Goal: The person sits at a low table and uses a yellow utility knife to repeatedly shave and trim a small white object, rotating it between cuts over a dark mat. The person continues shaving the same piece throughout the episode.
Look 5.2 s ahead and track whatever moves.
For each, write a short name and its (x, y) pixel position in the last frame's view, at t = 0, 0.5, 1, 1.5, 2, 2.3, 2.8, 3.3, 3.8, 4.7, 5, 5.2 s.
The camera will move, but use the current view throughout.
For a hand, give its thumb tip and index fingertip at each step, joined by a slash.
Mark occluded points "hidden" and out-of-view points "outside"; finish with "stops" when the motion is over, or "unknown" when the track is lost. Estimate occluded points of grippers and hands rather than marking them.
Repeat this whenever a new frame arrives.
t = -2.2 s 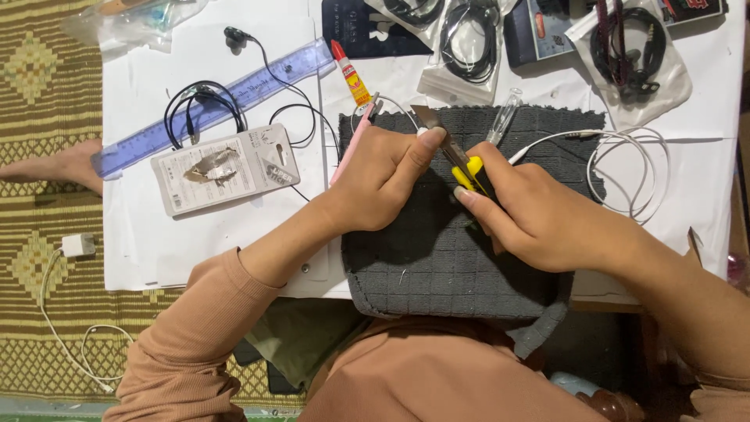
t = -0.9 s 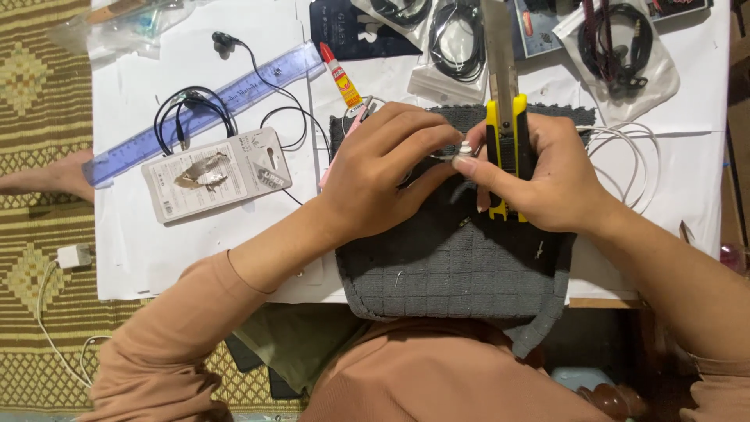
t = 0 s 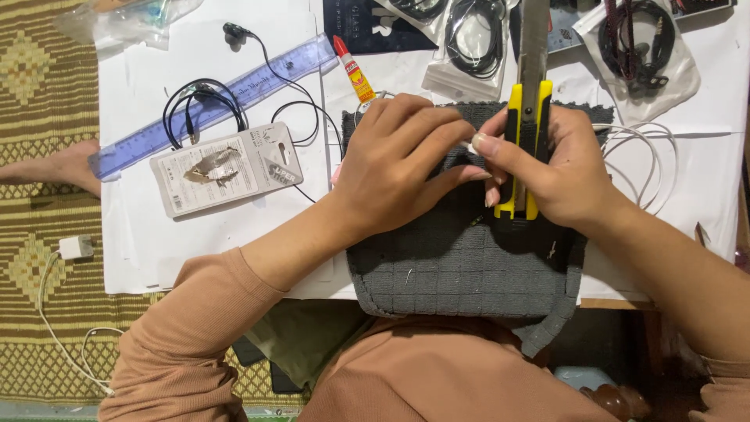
yellow and black utility knife: (529, 110) (530, 112) (499, 161) (487, 167) (481, 166) (478, 162) (485, 169) (483, 169) (483, 171) (482, 169) (462, 198) (499, 163)
small white plastic piece: (472, 147) (472, 144) (459, 120) (453, 118) (448, 111) (450, 104) (444, 108) (438, 106) (443, 118) (443, 114) (429, 100) (422, 88)
left hand: (485, 164)/(467, 129) (469, 145)/(465, 128) (454, 131)/(456, 110) (452, 130)/(451, 110) (444, 119)/(446, 102) (448, 116)/(448, 98) (437, 118)/(440, 110) (431, 111)/(421, 111) (432, 124)/(426, 123) (435, 120)/(423, 122) (415, 110)/(413, 103) (421, 92)/(413, 92)
right hand: (484, 146)/(479, 148) (485, 143)/(479, 148) (490, 176)/(475, 181) (485, 183)/(471, 189) (474, 182)/(468, 185) (472, 176)/(459, 183) (486, 168)/(464, 185) (484, 168)/(464, 187) (485, 170)/(465, 191) (481, 169)/(464, 190) (464, 198)/(447, 217) (500, 163)/(475, 182)

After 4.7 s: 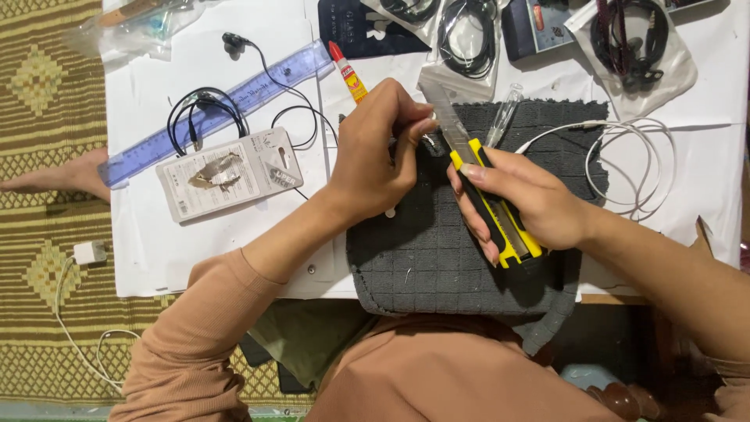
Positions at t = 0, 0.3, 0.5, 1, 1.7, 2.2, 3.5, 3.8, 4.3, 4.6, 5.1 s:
yellow and black utility knife: (476, 169) (456, 197) (492, 162) (522, 126) (528, 114) (526, 109) (527, 108) (535, 104) (530, 115) (522, 114) (510, 112)
small white plastic piece: (435, 115) (420, 101) (412, 90) (451, 133) (469, 146) (462, 141) (459, 138) (463, 138) (457, 139) (452, 140) (443, 127)
left hand: (427, 121)/(415, 124) (408, 111)/(404, 105) (411, 94)/(403, 94) (439, 144)/(456, 115) (457, 157)/(477, 132) (446, 152)/(463, 135) (454, 147)/(463, 123) (460, 152)/(463, 139) (459, 146)/(447, 163) (442, 128)/(445, 156) (456, 120)/(461, 168)
right hand: (475, 168)/(459, 190) (458, 198)/(443, 218) (492, 162)/(469, 182) (501, 161)/(473, 140) (483, 160)/(479, 140) (475, 154)/(473, 140) (474, 145)/(473, 139) (476, 142)/(478, 135) (470, 157)/(471, 147) (471, 152)/(465, 143) (466, 135)/(463, 149)

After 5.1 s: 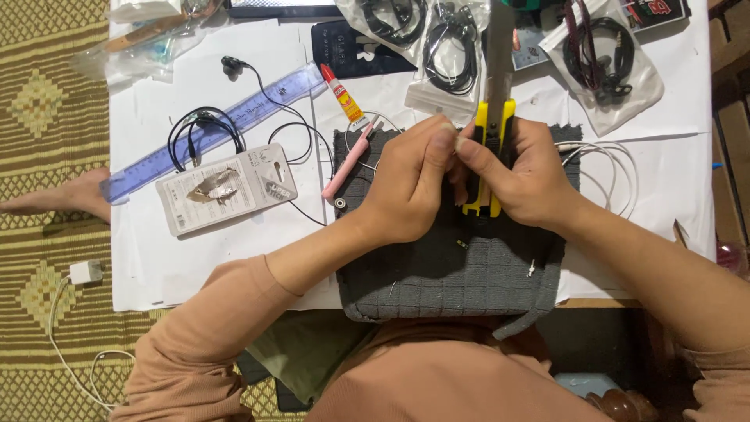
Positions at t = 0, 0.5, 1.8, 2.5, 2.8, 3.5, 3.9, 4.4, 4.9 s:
yellow and black utility knife: (495, 120) (507, 133) (468, 171) (469, 175) (467, 176) (466, 175) (462, 151) (460, 154) (467, 165)
small white plastic piece: (431, 135) (422, 123) (433, 113) (431, 119) (432, 119) (435, 119) (430, 118) (423, 116) (417, 114)
left hand: (443, 129)/(450, 174) (401, 113)/(433, 147) (437, 112)/(445, 131) (422, 105)/(430, 159) (423, 108)/(420, 165) (428, 118)/(421, 170) (405, 100)/(412, 150) (413, 106)/(410, 149) (408, 109)/(423, 139)
right hand: (454, 142)/(452, 156) (499, 140)/(474, 166) (474, 172)/(451, 209) (479, 172)/(453, 203) (472, 171)/(451, 204) (472, 173)/(450, 199) (476, 178)/(454, 153) (472, 169)/(447, 182) (482, 166)/(449, 192)

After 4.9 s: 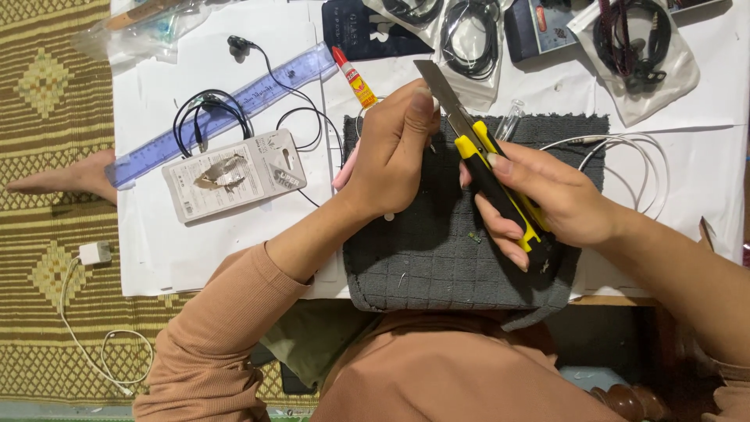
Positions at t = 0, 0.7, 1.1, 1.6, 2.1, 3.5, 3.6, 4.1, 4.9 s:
yellow and black utility knife: (484, 158) (473, 153) (474, 155) (472, 145) (473, 151) (476, 143) (473, 142) (501, 121) (471, 151)
small white plastic piece: (435, 103) hidden hidden hidden hidden hidden hidden hidden (487, 156)
left hand: (427, 97)/(439, 129) (430, 86)/(419, 134) (436, 99)/(426, 136) (444, 101)/(438, 136) (433, 99)/(436, 133) (442, 97)/(431, 138) (437, 93)/(431, 133) (436, 90)/(442, 114) (493, 168)/(480, 150)
right hand: (500, 160)/(464, 185) (480, 186)/(466, 168) (476, 184)/(473, 172) (479, 173)/(465, 153) (482, 168)/(456, 177) (475, 174)/(464, 154) (477, 170)/(460, 147) (510, 127)/(480, 132) (492, 144)/(495, 136)

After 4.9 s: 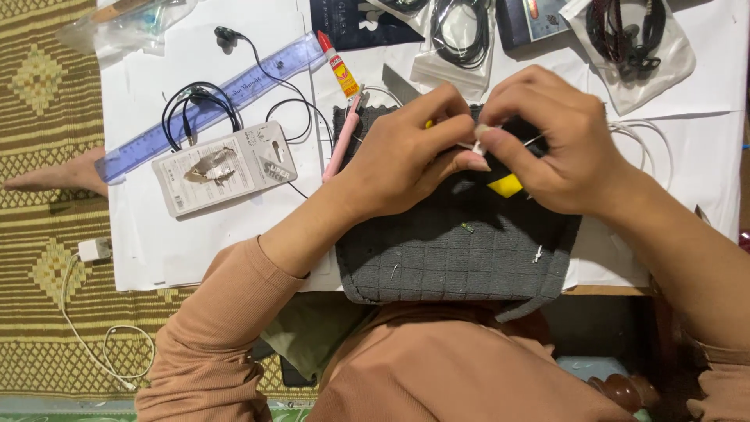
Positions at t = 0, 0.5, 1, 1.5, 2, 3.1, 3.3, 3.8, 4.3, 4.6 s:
yellow and black utility knife: (457, 136) (457, 136) (457, 136) (457, 136) (457, 136) (457, 136) (457, 136) (457, 136) (451, 144) (473, 125)
small white plastic piece: (478, 148) (478, 133) (533, 64) hidden hidden (503, 149) (485, 141) (460, 139) (447, 88) (445, 106)
left hand: (484, 159)/(471, 141) (501, 239)/(481, 57) (516, 237)/(538, 135) (499, 260)/(520, 182) (514, 228)/(550, 160) (478, 148)/(472, 129) (477, 140)/(475, 133) (470, 150)/(475, 131) (445, 93)/(437, 80) (443, 116)/(436, 103)
right hand: (483, 136)/(486, 127) (487, 122)/(491, 134) (532, 64)/(511, 70) (446, 91)/(374, 187) (524, 30)/(436, 62) (490, 163)/(507, 139) (496, 145)/(506, 140) (470, 152)/(473, 99) (450, 176)/(458, 106) (483, 142)/(487, 82)

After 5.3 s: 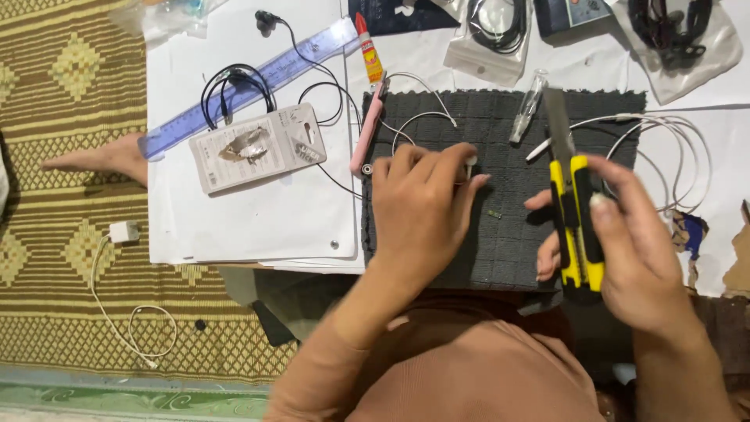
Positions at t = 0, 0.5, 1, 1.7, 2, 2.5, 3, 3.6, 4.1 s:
yellow and black utility knife: (572, 191) (524, 193) (519, 204) (507, 205) (521, 205) (515, 216) (515, 221) (520, 217) (513, 204)
left hand: (477, 176)/(469, 149) (467, 186)/(459, 150) (468, 178)/(460, 166) (469, 181)/(478, 161) (469, 172)/(470, 155) (466, 175)/(472, 157) (467, 178)/(474, 164) stops
right hand: (595, 200)/(578, 158) (531, 228)/(521, 178) (534, 238)/(514, 195) (518, 249)/(510, 201) (527, 253)/(523, 203) (528, 262)/(522, 214) (535, 267)/(527, 224) (539, 260)/(530, 218) (528, 246)/(521, 204)

